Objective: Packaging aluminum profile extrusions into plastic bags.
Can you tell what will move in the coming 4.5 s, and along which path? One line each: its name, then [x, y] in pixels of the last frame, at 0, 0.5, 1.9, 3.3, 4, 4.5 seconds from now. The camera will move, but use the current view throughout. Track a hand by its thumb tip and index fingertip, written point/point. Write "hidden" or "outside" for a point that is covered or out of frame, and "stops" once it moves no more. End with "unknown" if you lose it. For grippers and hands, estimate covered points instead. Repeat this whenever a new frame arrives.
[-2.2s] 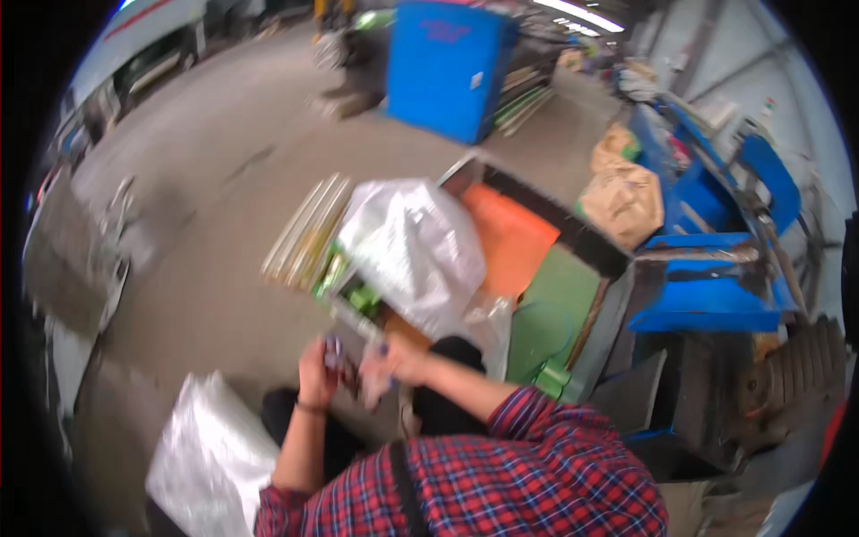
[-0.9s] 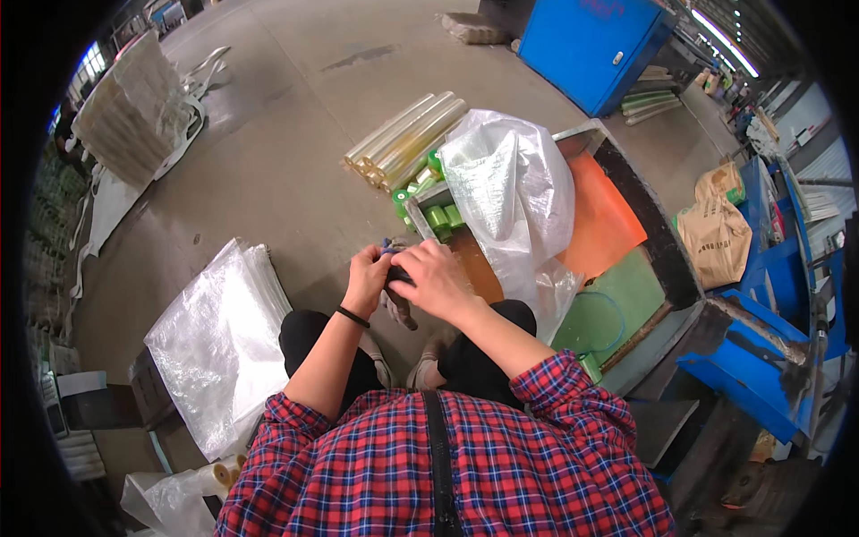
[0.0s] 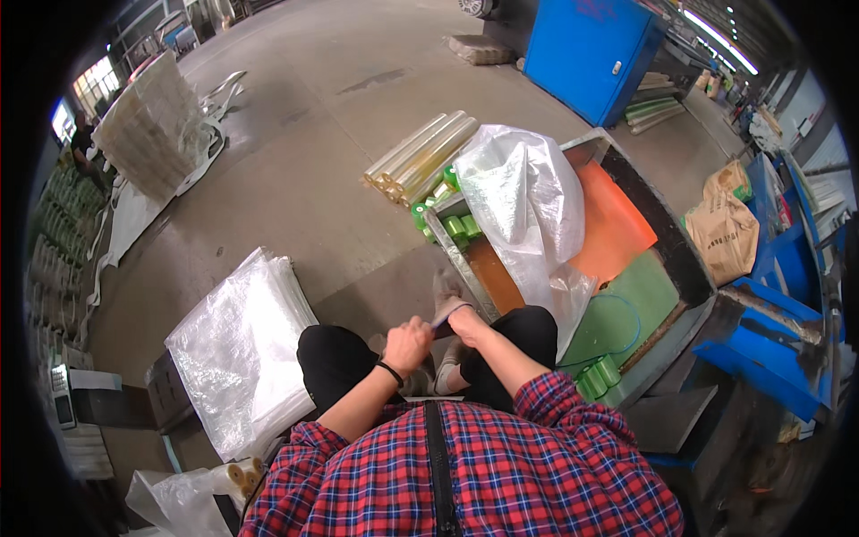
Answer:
left hand: [431, 332]/[424, 334] [466, 325]/[454, 329] [471, 325]/[469, 328] [460, 347]/[474, 330] [410, 307]/[425, 296] [423, 298]/[435, 289]
right hand: [442, 311]/[434, 307] [436, 257]/[433, 256] [443, 335]/[436, 328] [443, 326]/[445, 328] [434, 326]/[441, 316] [436, 279]/[445, 276]

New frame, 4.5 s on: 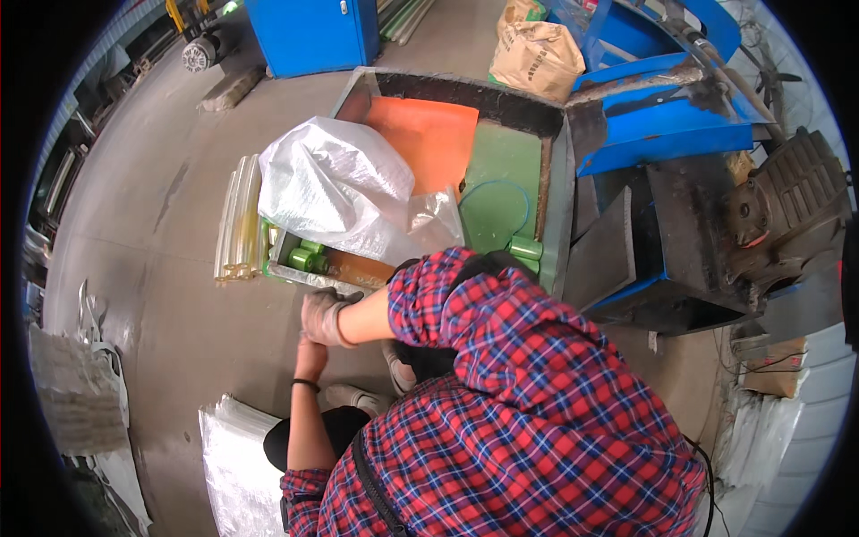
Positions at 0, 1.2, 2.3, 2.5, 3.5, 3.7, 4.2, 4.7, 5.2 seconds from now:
left hand: [321, 340]/[324, 324] [284, 322]/[294, 299] [285, 326]/[263, 280] [281, 327]/[248, 271] [376, 280]/[387, 246] [406, 270]/[417, 262] [431, 325]/[418, 292] [448, 336]/[434, 310] [413, 319]/[431, 325]
right hand: [315, 318]/[320, 308] [347, 388]/[346, 380] [326, 432]/[352, 429] [313, 436]/[341, 434] [190, 163]/[179, 192] [197, 149]/[181, 177] [200, 227]/[222, 223] [263, 254]/[279, 236] [321, 200]/[335, 198]

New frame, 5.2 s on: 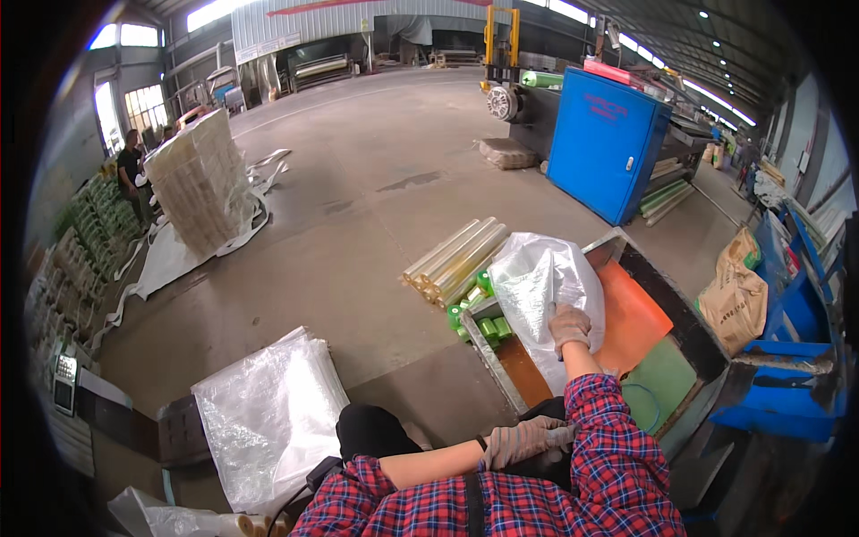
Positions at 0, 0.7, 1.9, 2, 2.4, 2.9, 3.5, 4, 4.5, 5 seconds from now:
translucent white woven plastic bag: [546, 293] [546, 293] [546, 293] [546, 293] [546, 293] [546, 293] [546, 293] [546, 293] [546, 293] [549, 318]
left hand: [573, 427]/[572, 441] [588, 435]/[574, 456] [569, 449]/[569, 455] [554, 460]/[566, 458] [422, 406]/[424, 393] [282, 514]/[292, 524] [332, 474]/[352, 481] [381, 402]/[381, 389] [428, 387]/[424, 375] [408, 398]/[401, 385]
right hand: [553, 306]/[560, 313] [604, 235]/[590, 243] [555, 342]/[557, 342] [554, 337]/[551, 335] [535, 378]/[543, 375] [520, 368]/[533, 371] [581, 359]/[580, 362] [566, 393]/[574, 374] [610, 275]/[612, 269] [567, 401]/[578, 392]

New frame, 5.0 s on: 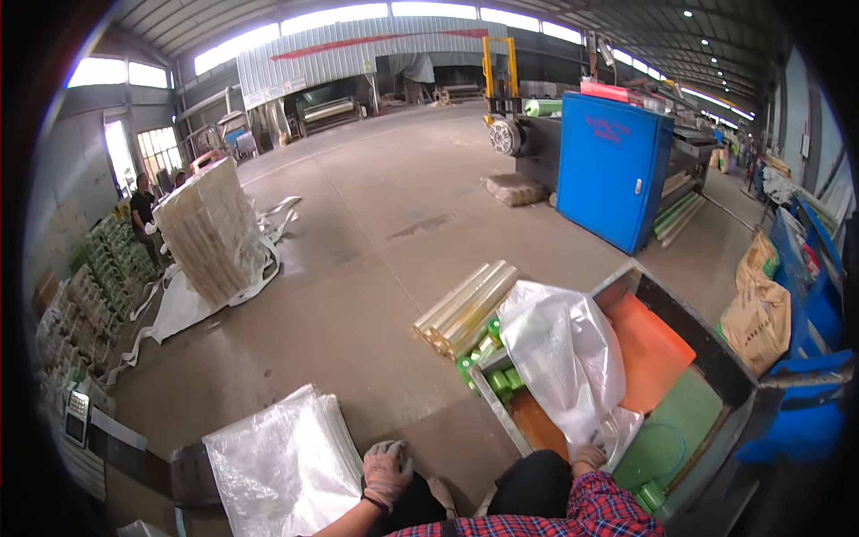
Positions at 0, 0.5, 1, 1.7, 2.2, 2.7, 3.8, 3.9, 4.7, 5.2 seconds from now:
translucent white woven plastic bag: [566, 360] [620, 322] [642, 412] [626, 353] [487, 386] [465, 400] [477, 426] [479, 424] [471, 432] [475, 430]
left hand: [412, 460]/[405, 447] [477, 400]/[449, 358] [407, 360]/[384, 318] [484, 508]/[488, 514] [394, 432]/[402, 439] [395, 449]/[405, 456] [363, 461]/[388, 470] [360, 465]/[386, 471] [373, 455]/[376, 466] [376, 451]/[377, 459]
right hand: [587, 446]/[599, 435] [696, 300]/[691, 283] [819, 351]/[820, 318] [672, 91]/[675, 48] [468, 378]/[464, 348] [572, 408]/[594, 401] [420, 516]/[420, 471] [412, 530]/[411, 498] [433, 510]/[434, 509] [413, 515]/[417, 504]

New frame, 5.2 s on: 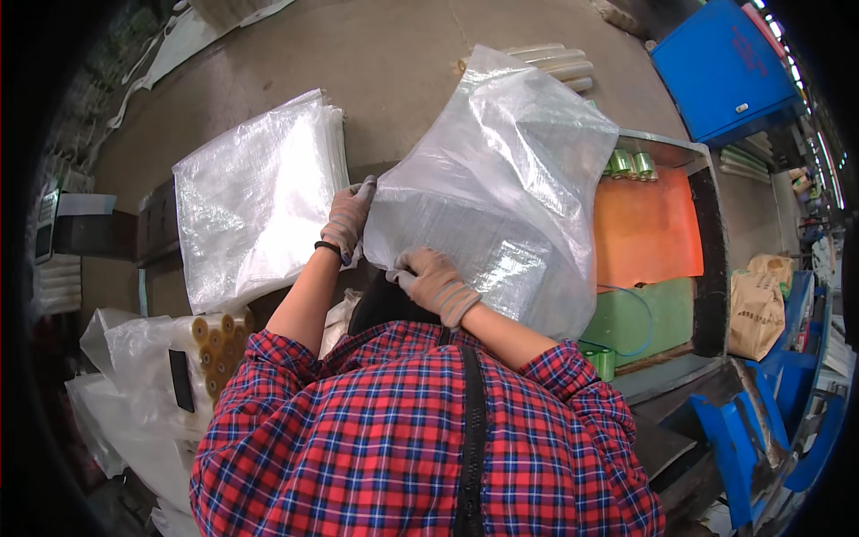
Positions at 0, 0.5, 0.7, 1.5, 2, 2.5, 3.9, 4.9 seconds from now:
left hand: [374, 180]/[369, 193] [446, 243]/[437, 219] [453, 250]/[450, 255] [436, 270]/[438, 289] [442, 286]/[439, 296] [460, 272]/[454, 288] [441, 266]/[437, 289] [454, 255]/[450, 268]
right hand: [396, 274]/[405, 261] [476, 209]/[475, 220] [446, 215]/[446, 225] [445, 303]/[461, 290] [444, 300]/[458, 283] [476, 265]/[476, 270] [494, 226]/[492, 234] [455, 231]/[453, 241]

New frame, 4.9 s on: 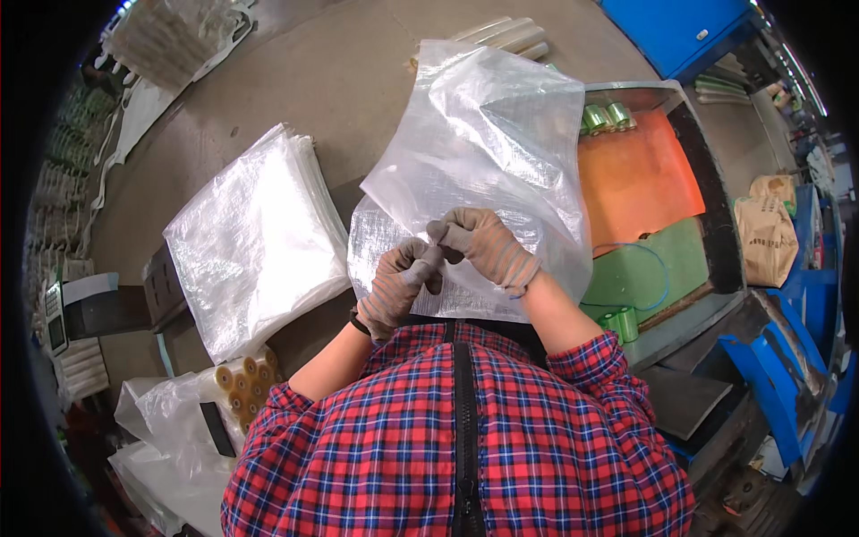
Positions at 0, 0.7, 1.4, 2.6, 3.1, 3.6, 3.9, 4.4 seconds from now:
translucent white woven plastic bag: [476, 175] [476, 177] [480, 167] [522, 182] [513, 185] [504, 190] [490, 189] [476, 179]
left hand: [439, 254]/[439, 267] [415, 261]/[412, 269] [378, 246]/[384, 229] [355, 201]/[378, 193] [325, 174]/[351, 174] [369, 175]/[374, 167] [424, 167]/[410, 209] [308, 256]/[314, 259]
right hand: [433, 231]/[435, 240] [481, 183]/[481, 184] [572, 286]/[577, 281] [649, 261]/[656, 247] [596, 240]/[579, 233] [623, 230]/[622, 225] [533, 270]/[532, 236] [543, 160]/[530, 164]

